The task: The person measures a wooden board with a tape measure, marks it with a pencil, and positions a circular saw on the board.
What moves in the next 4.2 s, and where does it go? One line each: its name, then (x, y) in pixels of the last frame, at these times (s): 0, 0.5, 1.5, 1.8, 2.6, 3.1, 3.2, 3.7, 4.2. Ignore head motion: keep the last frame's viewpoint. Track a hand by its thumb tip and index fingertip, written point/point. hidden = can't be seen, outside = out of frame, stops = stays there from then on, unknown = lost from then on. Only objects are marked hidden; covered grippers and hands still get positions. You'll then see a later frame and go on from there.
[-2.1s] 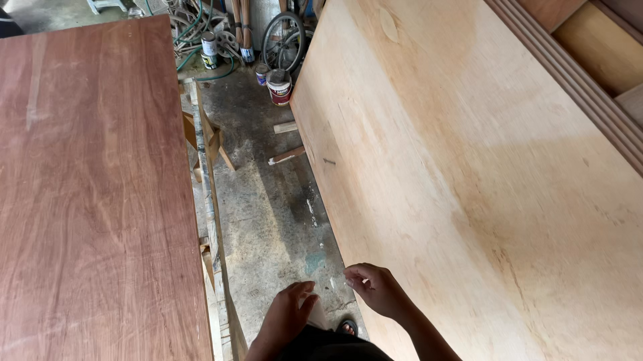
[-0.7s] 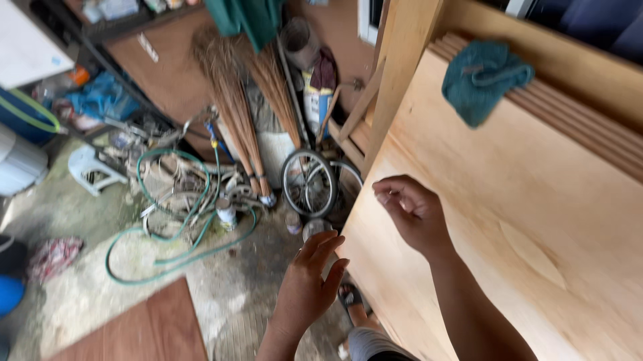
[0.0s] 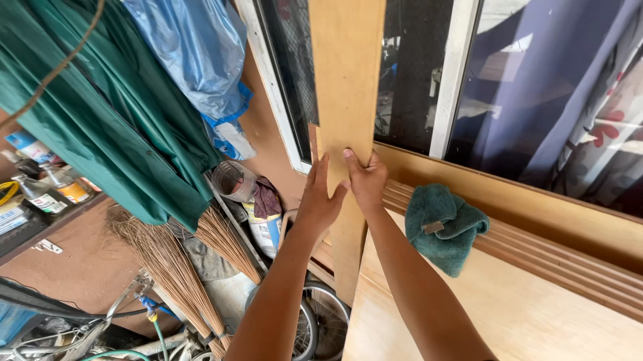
wooden T-square saw guide with diagonal brace: (348, 115) (324, 134) (325, 165) (312, 193) (288, 329) outside outside outside outside
left hand: (347, 182)/(327, 152) (307, 195)/(292, 165) (286, 240)/(272, 219) (241, 316)/(235, 310) outside outside outside outside outside
right hand: (349, 151)/(354, 154) (325, 140)/(331, 148) (347, 118)/(350, 110) (339, 148)/(336, 133) outside outside outside outside outside

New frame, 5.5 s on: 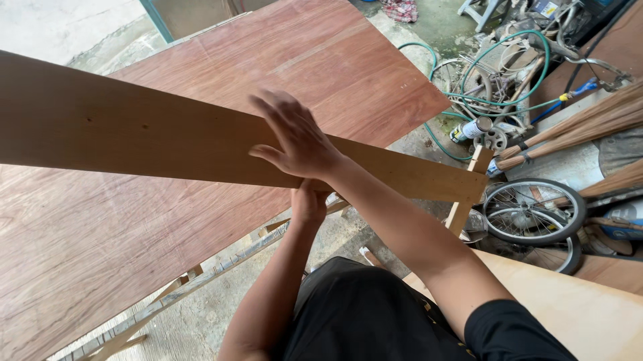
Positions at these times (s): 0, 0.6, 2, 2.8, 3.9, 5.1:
wooden T-square saw guide with diagonal brace: (271, 150) (256, 224) (256, 166) (292, 175) (310, 142) (292, 128)
left hand: (317, 167)/(313, 161) (221, 222)/(237, 217) (211, 209)/(215, 207) (270, 205)/(271, 214) (245, 194)/(223, 190) (195, 199)/(164, 169)
right hand: (249, 150)/(246, 96) (344, 247)/(350, 253) (322, 199)/(328, 182) (370, 195)/(370, 180) (402, 161)/(391, 145) (361, 146)/(357, 129)

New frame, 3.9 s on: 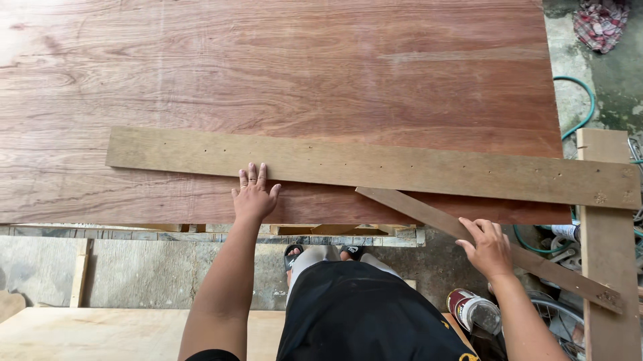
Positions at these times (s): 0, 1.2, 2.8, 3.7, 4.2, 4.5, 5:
wooden T-square saw guide with diagonal brace: (377, 167) (368, 142) (401, 139) (418, 139) (418, 154) (417, 159) (411, 164)
left hand: (279, 186)/(263, 166) (230, 165)/(218, 114) (236, 165)/(228, 113) (442, 171)/(453, 120) (442, 189)/(453, 141) (443, 193)/(453, 146) (441, 196)/(454, 151)
right hand: (461, 245)/(463, 221) (429, 203)/(437, 182) (518, 120)/(529, 108) (509, 170)/(507, 115) (516, 185)/(510, 136) (511, 189)/(510, 136) (513, 193)/(508, 143)

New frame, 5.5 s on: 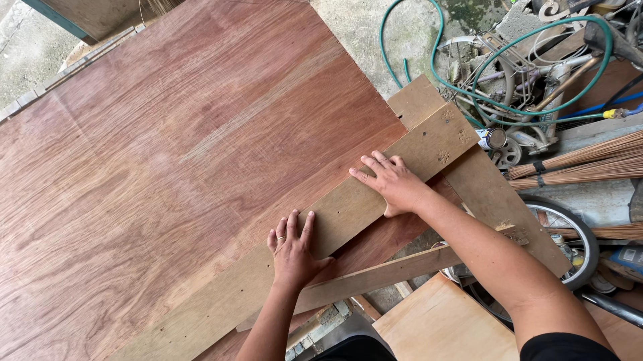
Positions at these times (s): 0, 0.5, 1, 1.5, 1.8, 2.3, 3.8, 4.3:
wooden T-square saw guide with diagonal brace: (279, 261) (278, 265) (287, 257) (273, 263) (272, 261) (279, 260) (266, 259) (275, 256)
left hand: (331, 264)/(311, 213) (330, 265)/(311, 214) (270, 309)/(225, 264) (222, 348)/(182, 297) (216, 349)/(172, 304) (213, 349)/(171, 306) (203, 353)/(169, 302) (207, 350)/(172, 306)
right hand: (390, 216)/(354, 172) (388, 223)/(355, 172) (392, 221)/(355, 168) (379, 227)/(339, 173) (356, 244)/(304, 200) (356, 244)/(302, 203) (488, 188)/(497, 174) (451, 140)/(476, 124)

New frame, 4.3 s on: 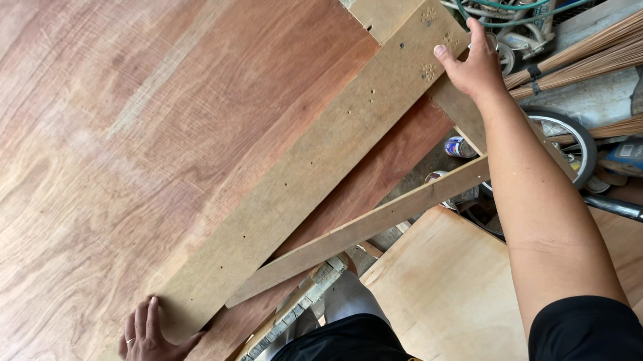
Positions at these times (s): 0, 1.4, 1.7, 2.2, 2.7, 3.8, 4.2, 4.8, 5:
wooden T-square saw guide with diagonal brace: (259, 223) (258, 206) (223, 245) stops
left hand: (206, 332)/(154, 299) (175, 308)/(168, 292) (208, 336)/(161, 310) outside outside outside outside outside outside
right hand: (441, 48)/(470, 20) (391, 150)/(405, 128) (294, 273)/(290, 263) outside outside outside outside outside outside

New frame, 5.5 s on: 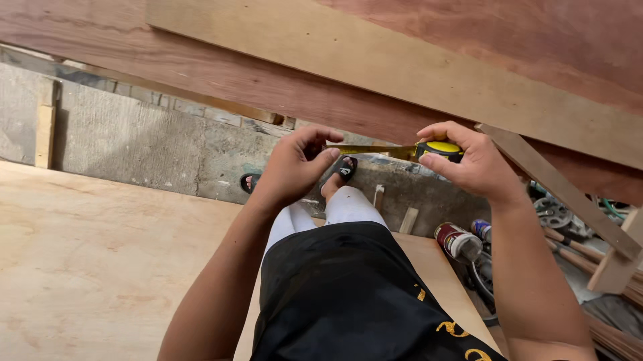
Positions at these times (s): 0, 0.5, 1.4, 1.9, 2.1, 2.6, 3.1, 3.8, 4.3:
yellow and black tape measure: (439, 152) (604, 174) outside outside outside outside outside outside outside
left hand: (337, 153)/(342, 136) (435, 78)/(438, 62) (567, 106)/(573, 96) outside outside outside outside outside outside
right hand: (424, 158)/(422, 135) (588, 177)/(566, 161) outside/(642, 291) outside outside outside outside outside outside

